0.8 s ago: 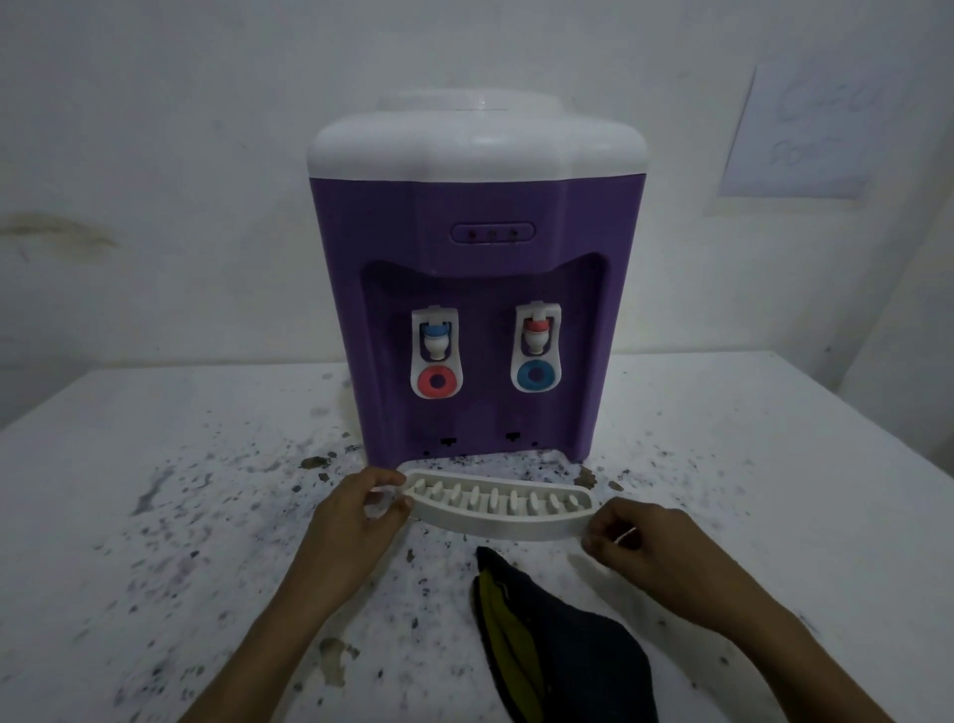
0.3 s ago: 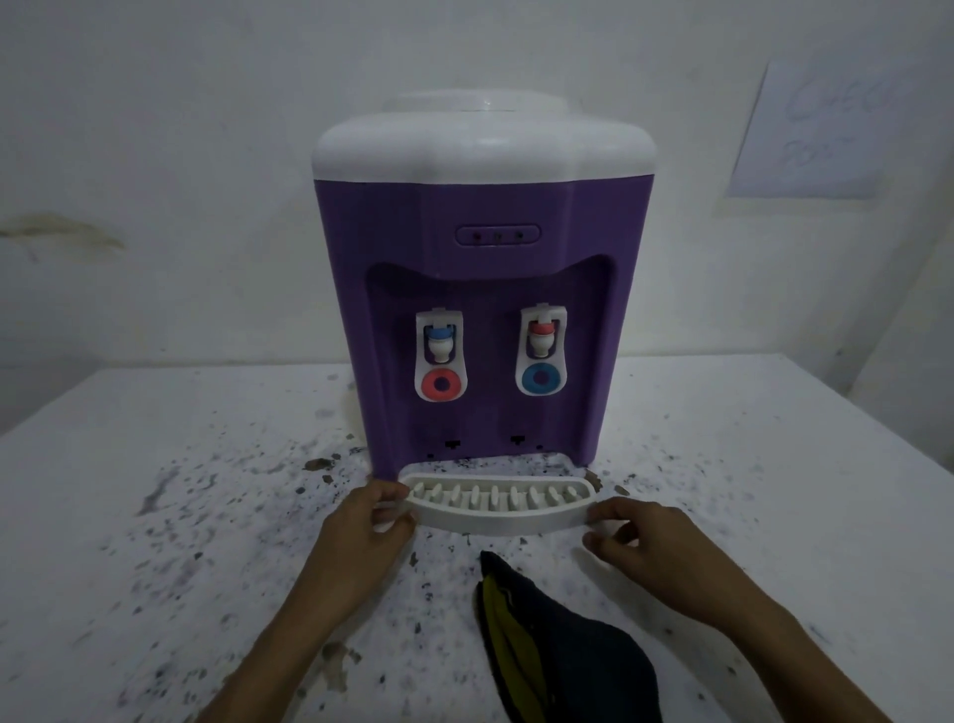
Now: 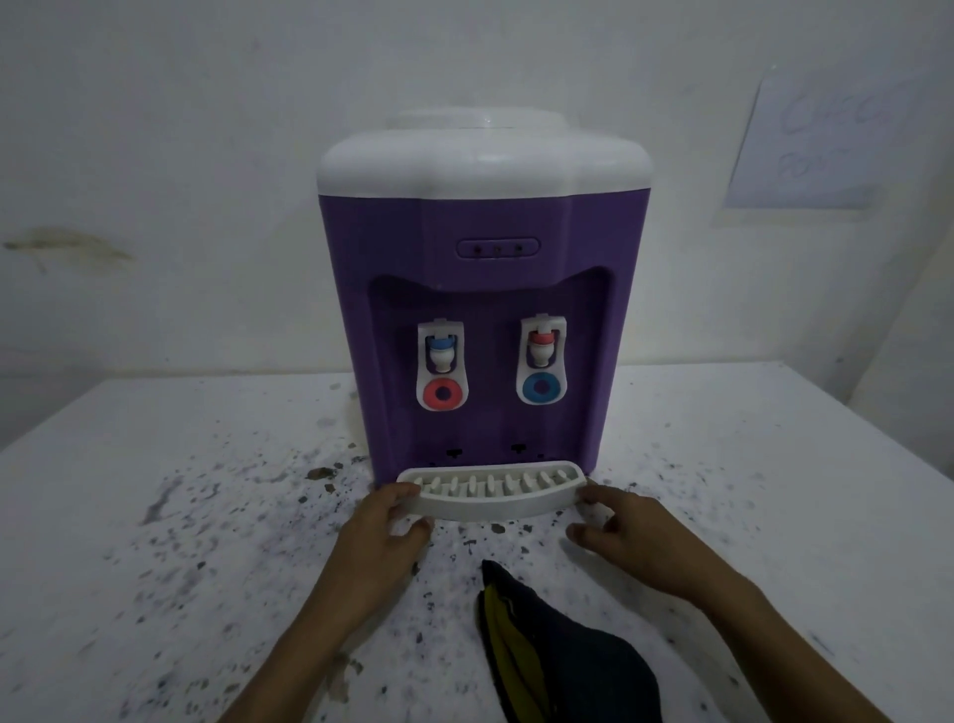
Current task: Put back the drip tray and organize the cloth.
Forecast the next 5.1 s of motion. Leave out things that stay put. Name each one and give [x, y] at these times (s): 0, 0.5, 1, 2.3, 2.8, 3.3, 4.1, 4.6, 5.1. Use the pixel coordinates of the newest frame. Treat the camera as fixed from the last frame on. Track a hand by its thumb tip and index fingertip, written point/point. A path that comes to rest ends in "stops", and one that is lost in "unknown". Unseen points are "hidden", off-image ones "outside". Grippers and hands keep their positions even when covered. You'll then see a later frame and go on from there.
dark cloth with yellow-green lining: [568, 656] [568, 656] [568, 656] [569, 572] [551, 575] [562, 599] [591, 531] [600, 571] [604, 579]
left hand: [426, 514]/[420, 483] [446, 505]/[440, 478] [481, 540]/[496, 529] [530, 575]/[539, 536] [484, 579]/[524, 510] [513, 556]/[552, 519] [523, 492]/[541, 477] [544, 556]/[567, 546] [545, 555]/[563, 541]
right hand: [566, 524]/[570, 479] [557, 512]/[567, 472] [555, 562]/[552, 564] [619, 510]/[595, 480] [626, 536]/[611, 529] [620, 617]/[586, 556] [670, 500]/[661, 495] [690, 549]/[657, 550] [680, 568]/[657, 560]

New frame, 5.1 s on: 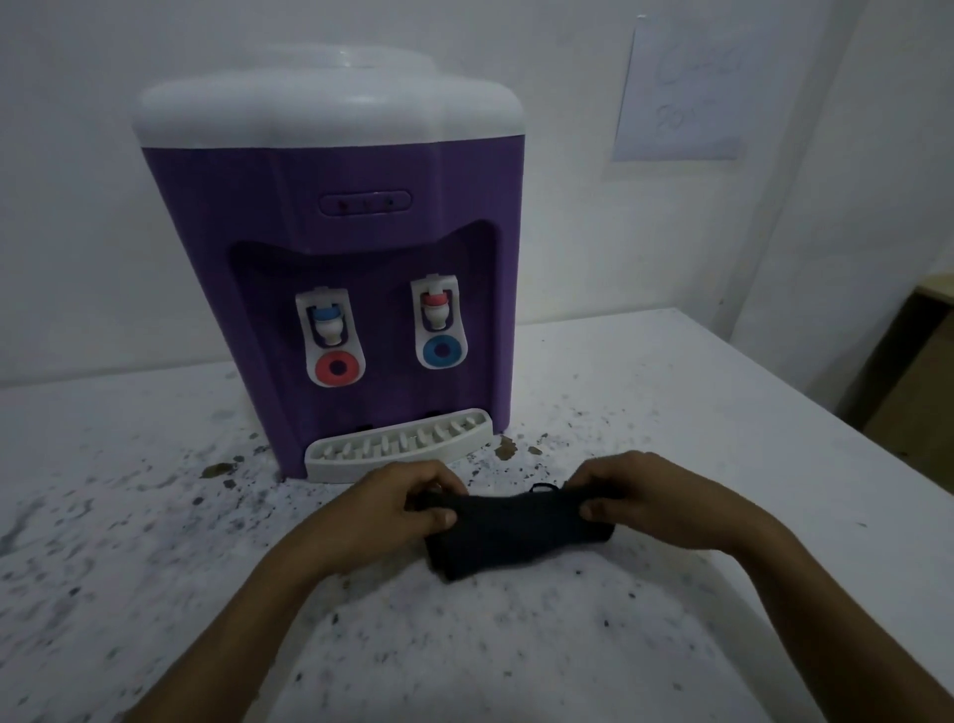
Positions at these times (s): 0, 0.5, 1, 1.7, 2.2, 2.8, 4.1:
dark cloth with yellow-green lining: [513, 528] [507, 532] [590, 496] [689, 447] [644, 379] [615, 354] [627, 376]
left hand: [456, 515]/[473, 498] [498, 563]/[502, 502] [558, 500]/[572, 492] [645, 402]/[645, 369] [640, 352]/[648, 366] [595, 339]/[590, 337] [615, 389]/[612, 377]
right hand: [582, 505]/[563, 501] [532, 554]/[514, 505] [626, 490]/[609, 486] [693, 429]/[678, 419] [649, 358]/[640, 351] [632, 327]/[623, 321] [660, 382]/[667, 366]

